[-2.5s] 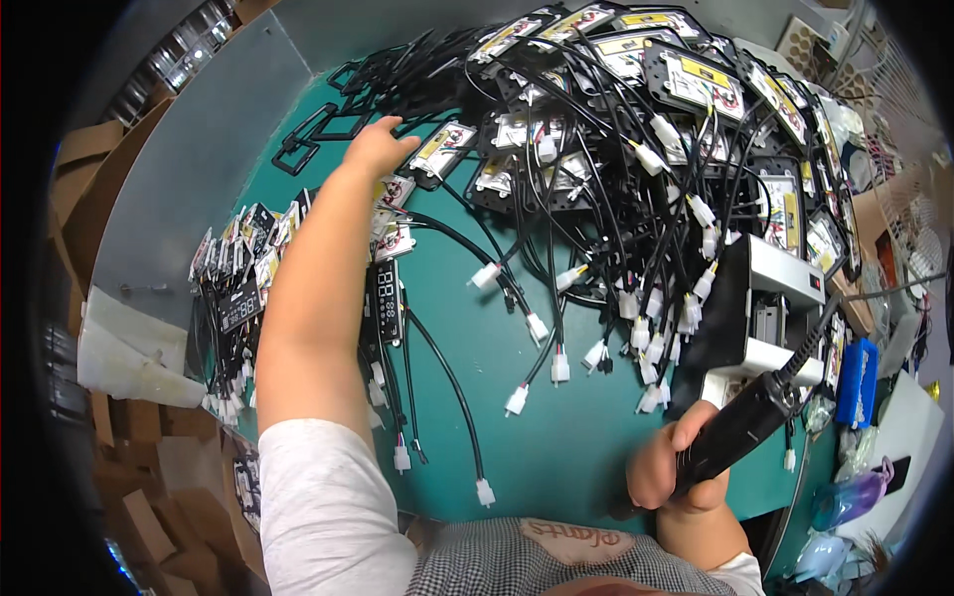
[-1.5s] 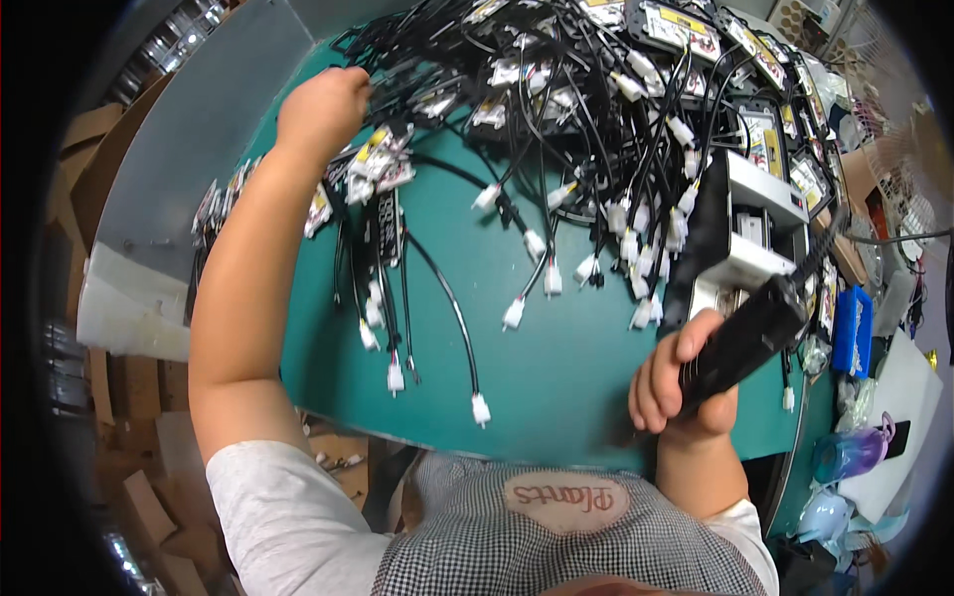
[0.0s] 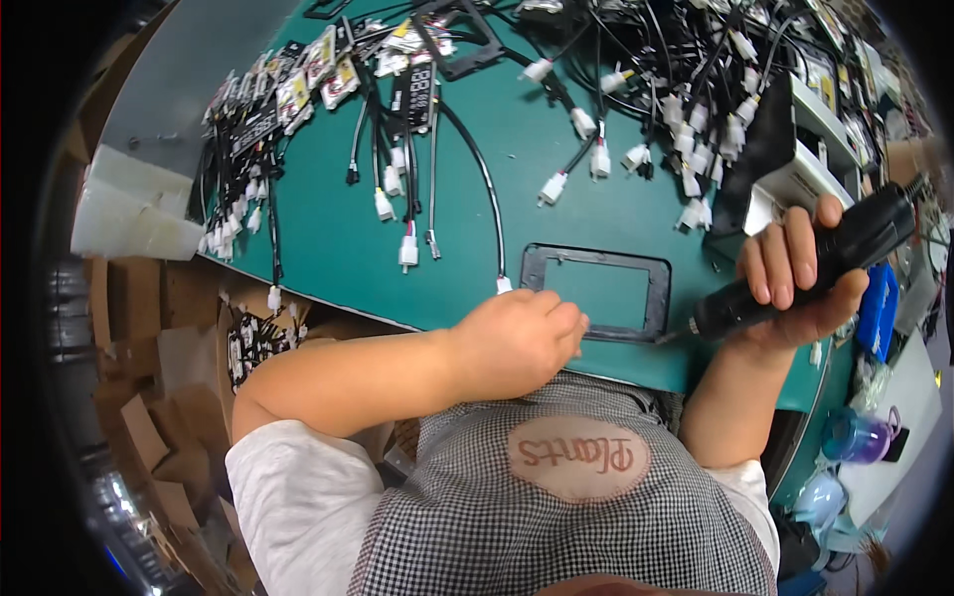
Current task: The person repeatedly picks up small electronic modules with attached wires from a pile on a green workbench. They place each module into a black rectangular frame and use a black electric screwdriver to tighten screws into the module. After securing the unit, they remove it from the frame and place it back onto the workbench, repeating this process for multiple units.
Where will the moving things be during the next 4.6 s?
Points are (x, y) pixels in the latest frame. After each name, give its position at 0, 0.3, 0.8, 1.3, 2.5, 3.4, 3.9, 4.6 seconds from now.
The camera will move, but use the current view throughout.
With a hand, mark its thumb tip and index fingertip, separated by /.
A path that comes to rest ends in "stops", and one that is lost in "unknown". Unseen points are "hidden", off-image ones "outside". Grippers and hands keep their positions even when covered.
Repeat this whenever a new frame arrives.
black electric screwdriver: (805, 265) (799, 257) (793, 248) (795, 241) (782, 239) (848, 330) (854, 340) (896, 338)
black rectangular plastic frame: (596, 292) (604, 293) (604, 293) (604, 293) (604, 293) (604, 293) (604, 293) (646, 302)
white display module with wires: (256, 131) (256, 131) (256, 131) hidden (260, 126) (599, 285) (618, 293) (643, 297)
left hand: (567, 355)/(584, 324) (431, 88)/(416, 63) (375, 57)/(362, 36) (307, 68)/(327, 35) (266, 146)/(259, 108) (581, 348)/(601, 232) (575, 319)/(615, 294) (596, 314)/(640, 296)
right hand: (869, 290)/(826, 200) (860, 280)/(816, 202) (848, 275)/(810, 208) (842, 267)/(804, 203) (830, 249)/(790, 184) (899, 379)/(891, 275) (902, 392)/(903, 289) (930, 392)/(941, 322)

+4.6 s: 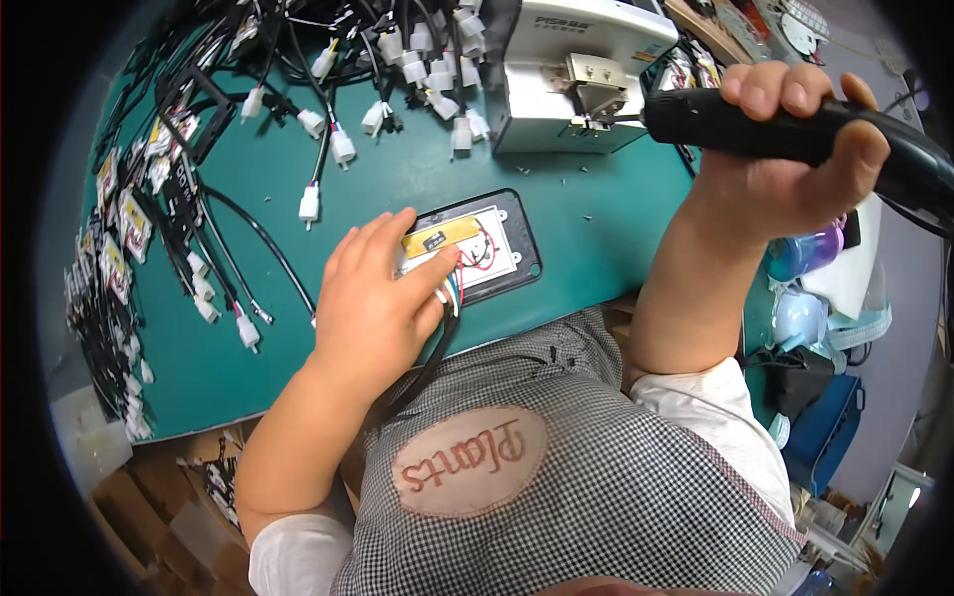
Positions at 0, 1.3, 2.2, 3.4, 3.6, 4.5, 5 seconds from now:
black electric screwdriver: (790, 131) (622, 133) (730, 98) (669, 235) (702, 260) (754, 282) (693, 273)
black rectangular plastic frame: (471, 249) (469, 251) (471, 252) (468, 250) (448, 258) (448, 258) (464, 250)
left hand: (420, 297)/(448, 254) (425, 298)/(450, 254) (420, 300)/(448, 253) (414, 299)/(442, 249) (442, 306)/(456, 254) (527, 335)/(525, 328) (463, 287)/(468, 258)
right hand: (881, 179)/(850, 85) (556, 205)/(543, 73) (823, 101)/(756, 16) (724, 289)/(674, 149) (801, 351)/(774, 190) (861, 349)/(836, 198) (729, 337)/(715, 176)

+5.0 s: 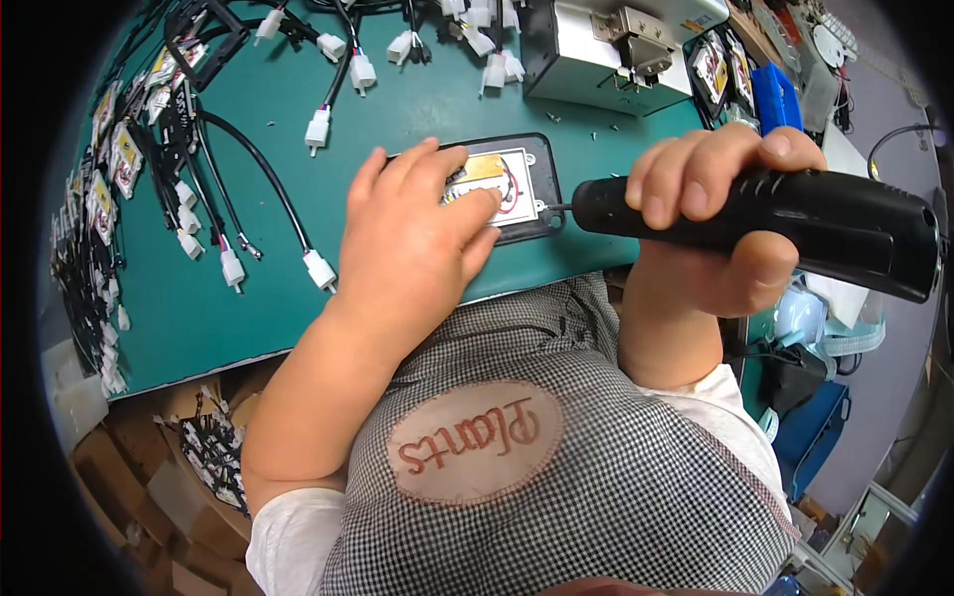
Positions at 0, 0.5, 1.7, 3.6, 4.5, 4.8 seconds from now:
black electric screwdriver: (760, 221) (728, 169) (745, 126) (752, 66) (702, 23) (696, 39)
black rectangular plastic frame: (206, 42) (206, 42) (206, 42) (206, 42) (180, 22) (333, 139)
left hand: (478, 231)/(488, 200) (477, 230)/(483, 199) (430, 238)/(445, 179) unknown
right hand: (793, 291)/(785, 129) (690, 228)/(672, 70) (889, 192)/(821, 28) (844, 127)/(738, 11) (798, 102)/outside (818, 78)/outside

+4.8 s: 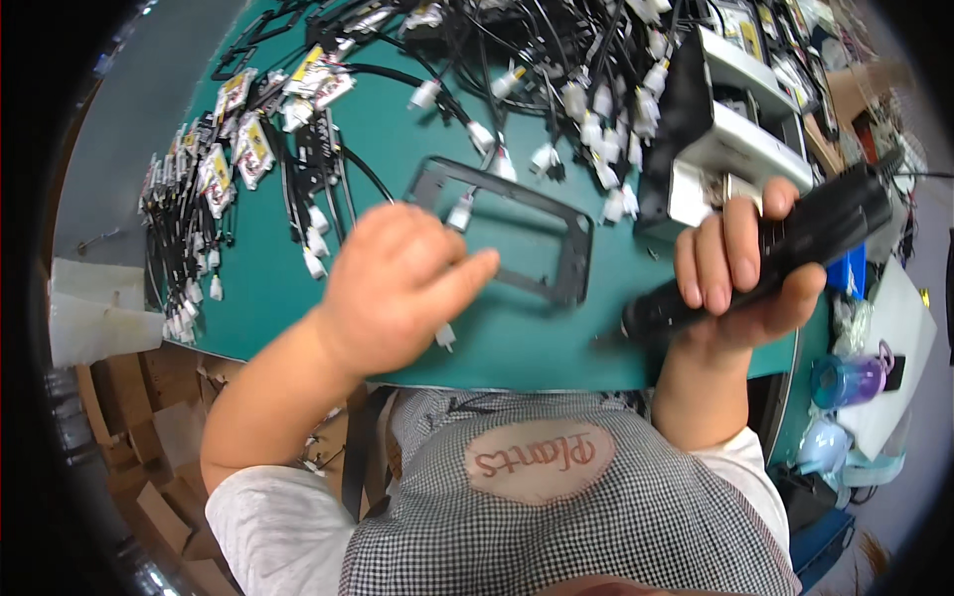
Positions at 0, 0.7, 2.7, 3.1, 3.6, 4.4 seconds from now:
black electric screwdriver: (760, 253) (780, 277) (868, 305) (863, 287) (807, 304) (758, 263)
black rectangular plastic frame: (499, 231) (549, 304) (557, 301) (557, 301) (557, 301) (584, 298)
white display module with wires: hidden hidden hidden (252, 210) (535, 292) (579, 298)
left hand: (451, 283)/(481, 258) (551, 263)/(556, 249) unknown
right hand: (831, 287)/(773, 188) (854, 310)/(819, 215) (906, 346)/(911, 266) (889, 293)/(890, 237) (870, 347)/(861, 251) (786, 279)/(775, 194)

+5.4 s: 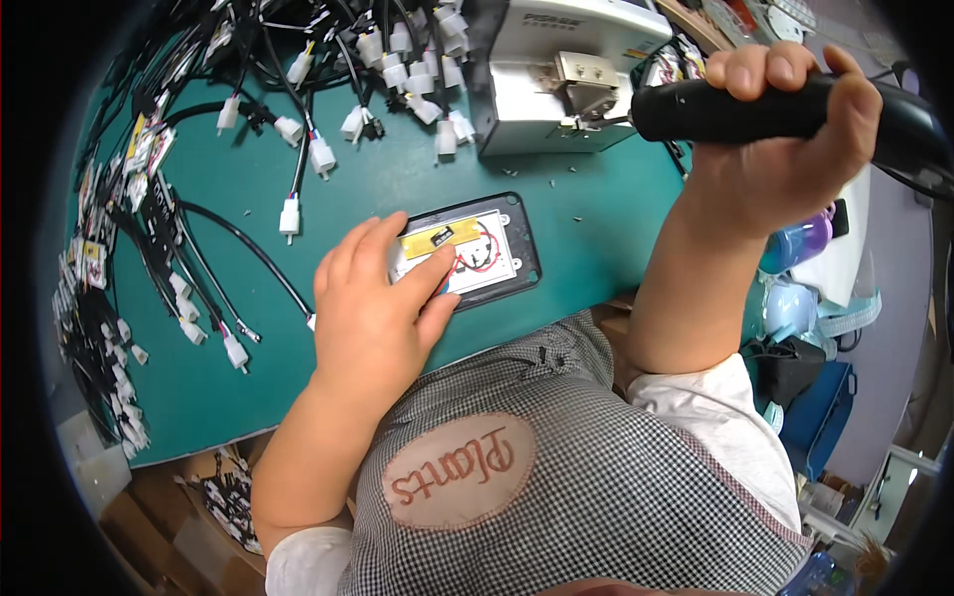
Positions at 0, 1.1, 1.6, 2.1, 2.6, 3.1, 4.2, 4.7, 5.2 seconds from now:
black electric screwdriver: (783, 113) (659, 219) (743, 179) (746, 83) (713, 196) (694, 270) (433, 277) (497, 190) (623, 140)
black rectangular plastic frame: (470, 253) (462, 255) (461, 255) (466, 254) (433, 262) (433, 262) (418, 261) (406, 261) hidden
white display module with wires: (458, 253) (454, 256) (450, 258) (455, 256) (421, 266) (421, 266) (398, 254) (393, 260) hidden
left hand: (436, 302)/(444, 253) (436, 299)/(444, 252) (437, 300)/(441, 254) (436, 300)/(441, 254) (491, 312)/(487, 274) (470, 312)/(490, 311) (415, 302)/(403, 259) (403, 309)/(391, 264) unknown
right hand: (862, 116)/(824, 54) (650, 272)/(622, 129) (833, 204)/(786, 98) (818, 47)/(768, 7) (882, 253)/(808, 97) (855, 358)/(817, 174) (372, 368)/(358, 192) (398, 313)/(406, 175) (777, 149)/(625, 36)

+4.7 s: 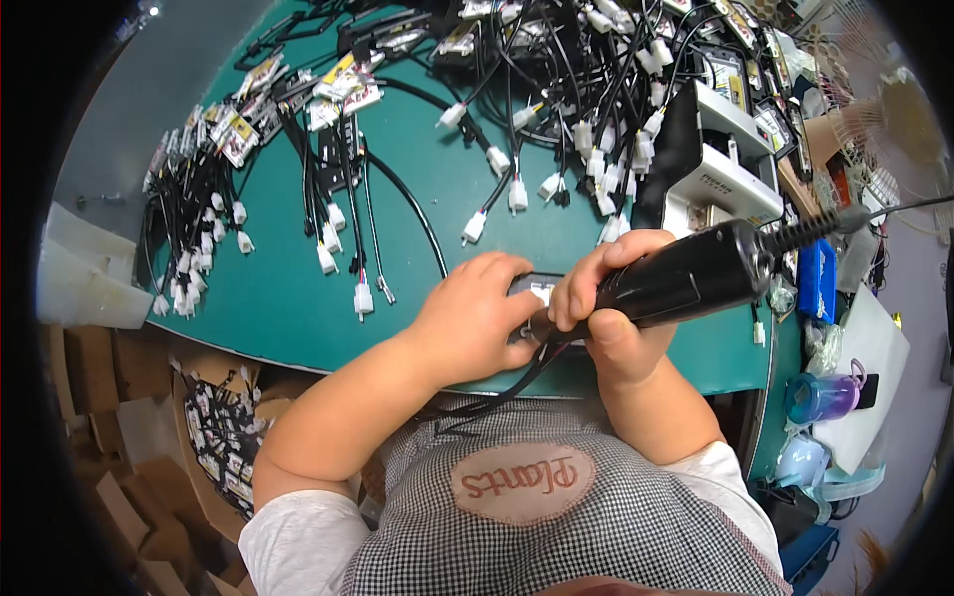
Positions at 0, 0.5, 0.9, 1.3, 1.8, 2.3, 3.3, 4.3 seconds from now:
black electric screwdriver: (671, 280) (740, 277) (707, 251) (727, 256) (746, 292) (731, 290) (777, 295) (775, 330)
black rectangular plastic frame: hidden hidden (390, 23) (350, 17) (530, 323) (541, 344) stops
black rectangular plastic frame: hidden hidden hidden hidden (515, 241) (527, 273) stops
right hand: (585, 324)/(618, 247) (811, 300)/(759, 223) (746, 285)/(696, 226) (772, 294)/(711, 227) (812, 331)/(765, 248) (806, 319)/(754, 247) (850, 331)/(819, 237) (843, 368)/(820, 283)

